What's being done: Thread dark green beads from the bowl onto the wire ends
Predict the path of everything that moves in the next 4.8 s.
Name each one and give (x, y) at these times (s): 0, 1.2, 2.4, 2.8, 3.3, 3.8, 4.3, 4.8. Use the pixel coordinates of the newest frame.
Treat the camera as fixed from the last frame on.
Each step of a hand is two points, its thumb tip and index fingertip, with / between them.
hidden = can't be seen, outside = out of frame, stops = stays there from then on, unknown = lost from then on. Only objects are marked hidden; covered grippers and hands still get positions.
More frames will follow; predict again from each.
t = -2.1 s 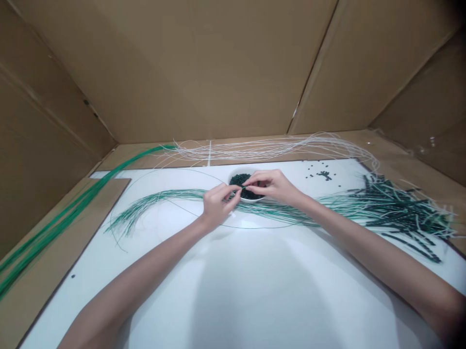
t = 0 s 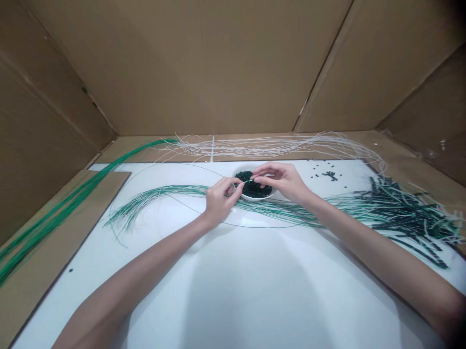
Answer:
right hand: (256, 180)/(254, 175) (253, 183)/(251, 185) (253, 185)/(250, 185) (254, 184)/(250, 184) (251, 187)/(248, 182) (257, 184)/(253, 175) (257, 181)/(255, 174) (256, 182)/(253, 177)

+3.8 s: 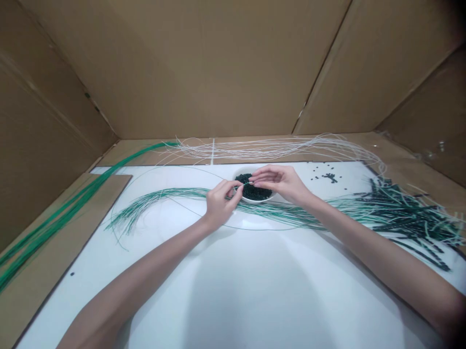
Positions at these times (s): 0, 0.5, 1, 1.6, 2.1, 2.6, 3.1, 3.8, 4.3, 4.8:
right hand: (257, 186)/(254, 177) (258, 183)/(255, 177) (256, 184)/(253, 180) (253, 187)/(251, 186) (254, 185)/(251, 186) (254, 184)/(246, 180) (254, 186)/(248, 189) (256, 186)/(252, 183) stops

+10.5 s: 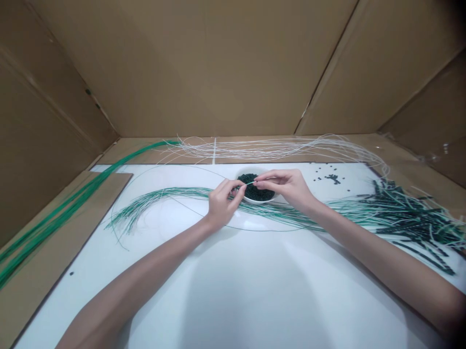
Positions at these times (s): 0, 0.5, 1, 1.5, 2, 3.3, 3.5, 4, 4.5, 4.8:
right hand: (261, 185)/(257, 182) (262, 184)/(259, 172) (260, 185)/(258, 175) (259, 189)/(255, 185) (258, 188)/(255, 184) (258, 185)/(255, 185) (260, 187)/(257, 185) (258, 189)/(259, 188) stops

